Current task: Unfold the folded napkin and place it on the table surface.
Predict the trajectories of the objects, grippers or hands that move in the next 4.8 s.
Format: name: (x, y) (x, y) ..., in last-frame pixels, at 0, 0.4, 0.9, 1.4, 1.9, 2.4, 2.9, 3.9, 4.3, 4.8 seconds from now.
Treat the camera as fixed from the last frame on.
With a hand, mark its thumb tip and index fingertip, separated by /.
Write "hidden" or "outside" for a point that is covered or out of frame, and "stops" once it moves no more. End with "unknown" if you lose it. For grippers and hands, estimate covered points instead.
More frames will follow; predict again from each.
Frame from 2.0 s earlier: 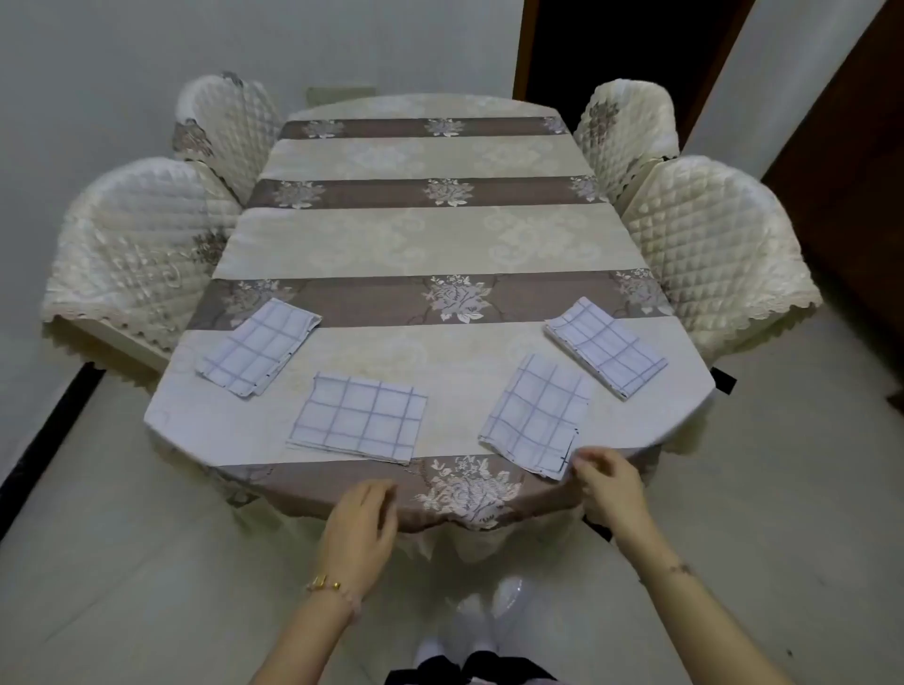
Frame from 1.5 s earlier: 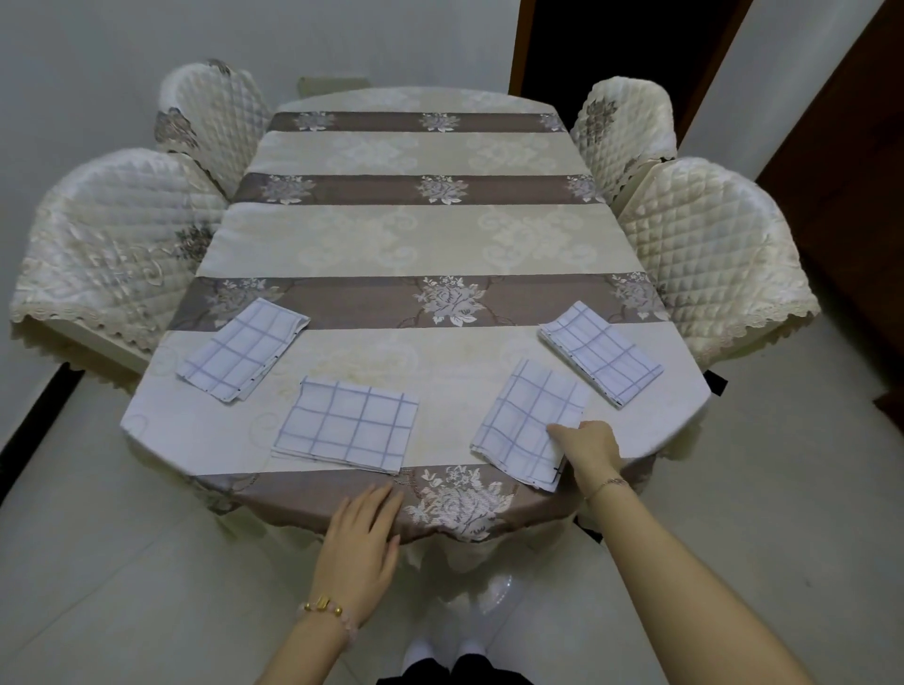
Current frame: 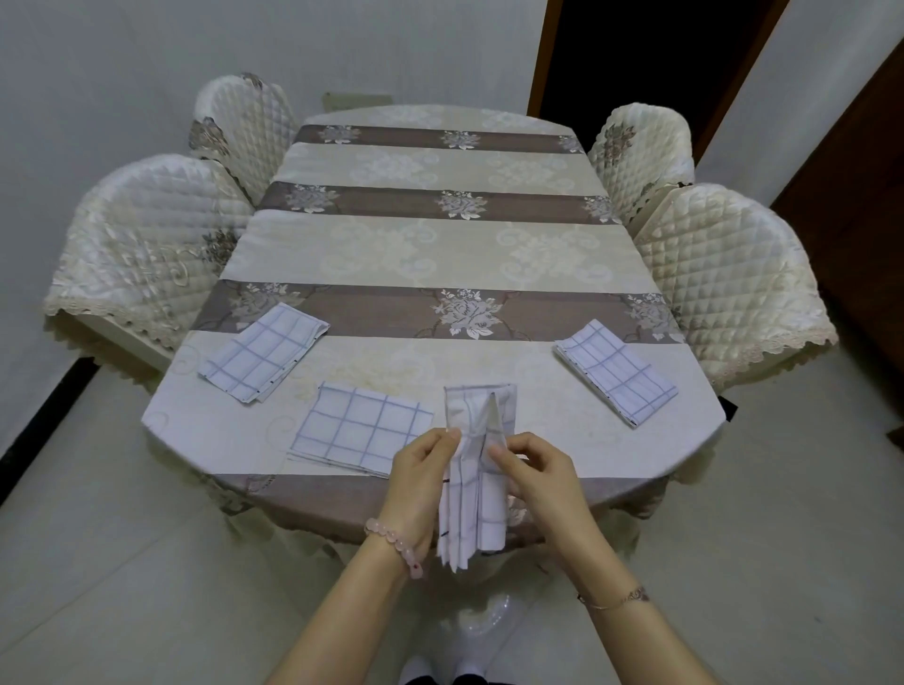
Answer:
white grid-patterned napkin: (476, 473) (460, 469) (440, 477) (431, 468) (467, 436) (479, 455) (496, 469) (467, 467) (449, 436) (447, 451)
left hand: (459, 431)/(475, 448) (381, 421)/(392, 433) (412, 461)/(402, 425) (488, 496)/(487, 490) (361, 372)/(368, 381) (370, 354)/(370, 362) (371, 506)/(366, 491) (360, 444)/(356, 458) (269, 341)/(281, 336) (288, 382)/(284, 389)
right hand: (491, 444)/(486, 453) (561, 430)/(532, 439) (511, 489)/(507, 470) (493, 470)/(483, 470) (571, 417)/(560, 422) (587, 372)/(581, 370) (590, 397)/(587, 395) (532, 411)/(525, 425) (593, 337)/(589, 349) (577, 364)/(576, 369)

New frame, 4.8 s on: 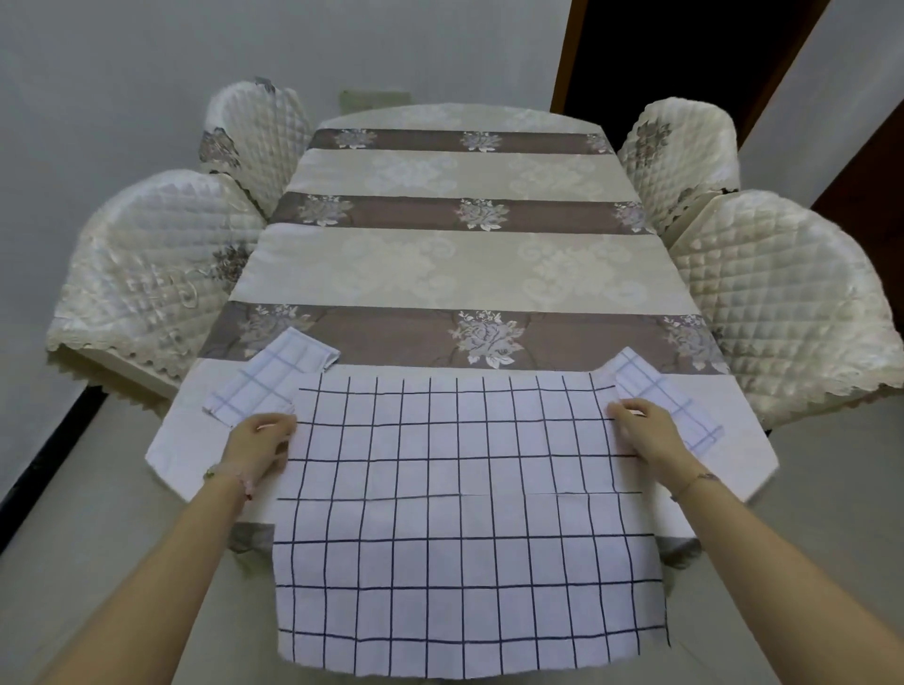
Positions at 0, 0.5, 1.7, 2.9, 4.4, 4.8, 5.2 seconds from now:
white grid-patterned napkin: (463, 501) (459, 530) outside outside (725, 43) (645, 78) (575, 137)
left hand: (294, 421)/(291, 426) (294, 498)/(280, 484) (752, 607)/(752, 615) outside (694, 36)/(704, 30) (656, 93)/(659, 91) (581, 178)/(584, 180)
right hand: (608, 403)/(606, 406) (619, 496)/(631, 475) outside outside (691, 20)/(688, 22) (598, 44)/(595, 45) (540, 98)/(537, 100)

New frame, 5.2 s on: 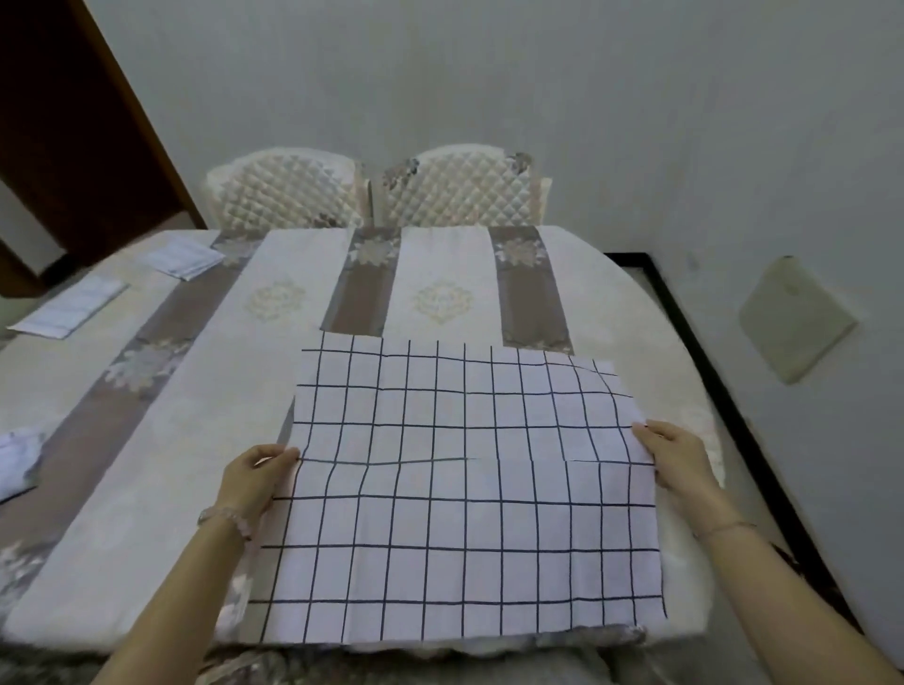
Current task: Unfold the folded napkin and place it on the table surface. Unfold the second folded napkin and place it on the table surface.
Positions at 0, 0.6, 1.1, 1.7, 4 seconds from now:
left hand: (301, 448)/(295, 454) (319, 449)/(312, 455) (414, 535)/(421, 514) (413, 557)/(427, 516) unknown
right hand: (632, 425)/(632, 422) (595, 425)/(597, 434) (564, 440)/(557, 423) (559, 445)/(557, 421) unknown

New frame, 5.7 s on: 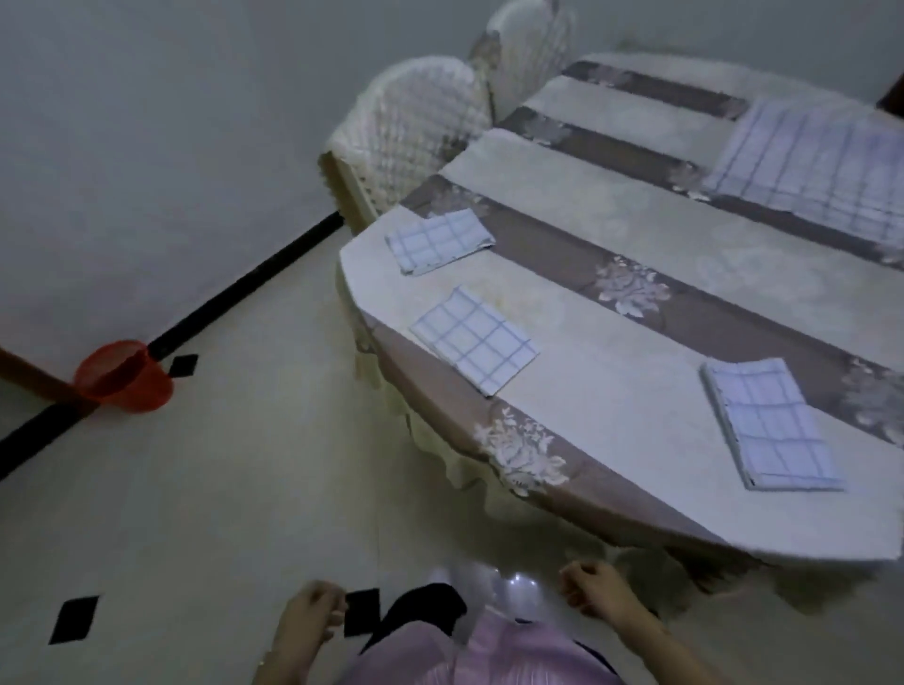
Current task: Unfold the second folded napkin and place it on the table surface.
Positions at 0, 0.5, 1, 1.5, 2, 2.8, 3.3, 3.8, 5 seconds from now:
white grid-patterned napkin: (770, 424) (770, 424) (768, 419) (771, 425) (744, 424) (598, 386) (598, 391) (600, 436) (591, 350)

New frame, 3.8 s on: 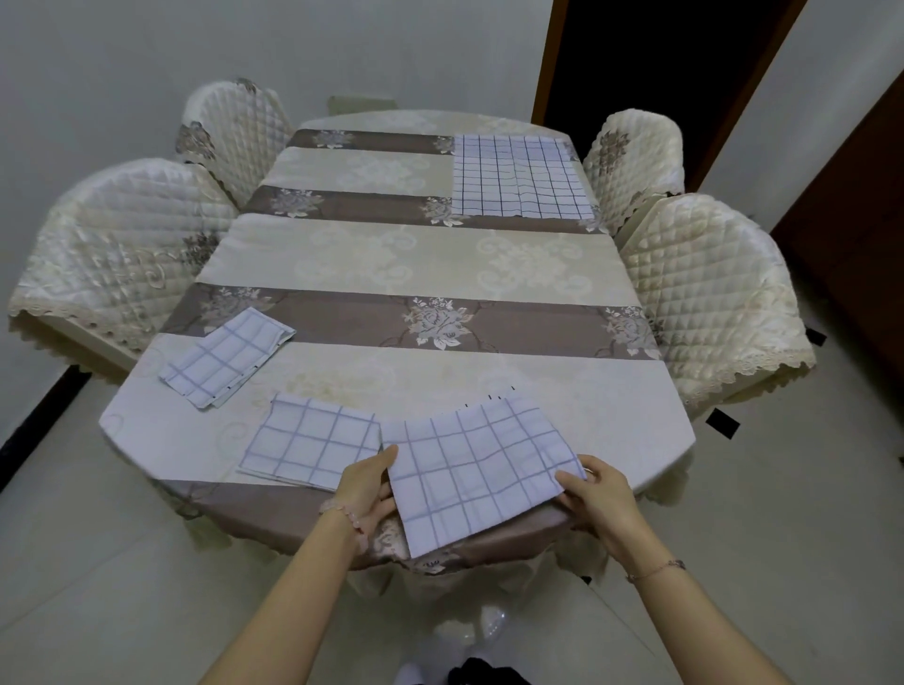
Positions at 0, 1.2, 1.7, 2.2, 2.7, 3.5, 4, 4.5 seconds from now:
white grid-patterned napkin: (477, 470) (432, 405) (448, 443) (447, 448) (437, 444) (434, 463) (383, 452) (384, 462)
left hand: (398, 449)/(406, 457) (319, 412)/(308, 393) (423, 504)/(411, 491) (383, 457)/(380, 435) (361, 411)/(334, 390) (360, 412)/(357, 415) (210, 518)/(225, 506) (216, 476)/(217, 480)
right hand: (556, 474)/(554, 465) (557, 450)/(560, 447) (523, 542)/(522, 535) (550, 435)/(537, 437) (513, 446)/(506, 451) (535, 438)/(526, 443) (559, 473)/(553, 482) (539, 438)/(550, 467)

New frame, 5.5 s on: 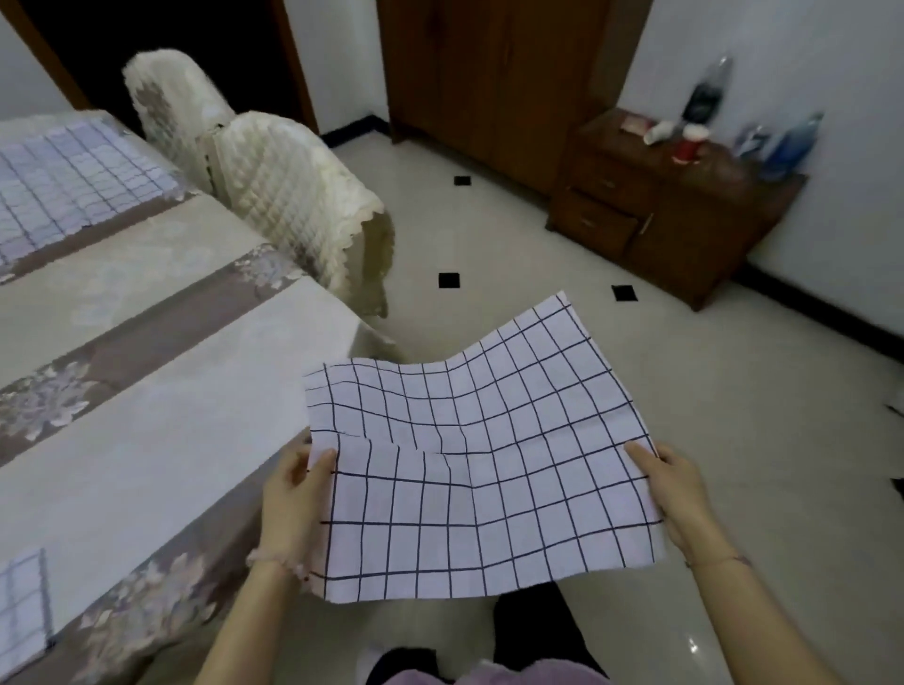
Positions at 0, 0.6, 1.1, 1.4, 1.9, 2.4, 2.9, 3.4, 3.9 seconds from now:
white grid-patterned napkin: (473, 459) (606, 367) (537, 237) (476, 148) (292, 38) (185, 185) (161, 286) (183, 296) (182, 296)
left hand: (331, 450)/(339, 453) (496, 305)/(501, 310) (447, 212)/(452, 217) (381, 116)/(389, 117) (173, 9)/outside (166, 263)/(175, 253) (217, 374)/(221, 387) (250, 375)/(252, 391) (253, 368)/(247, 385)
right hand: (627, 445)/(619, 441) (706, 323)/(698, 320) (594, 187)/(588, 188) (501, 87)/(501, 98) outside (116, 115)/(130, 125) (116, 220)/(130, 205) (133, 230)/(133, 228) (131, 229)/(127, 232)

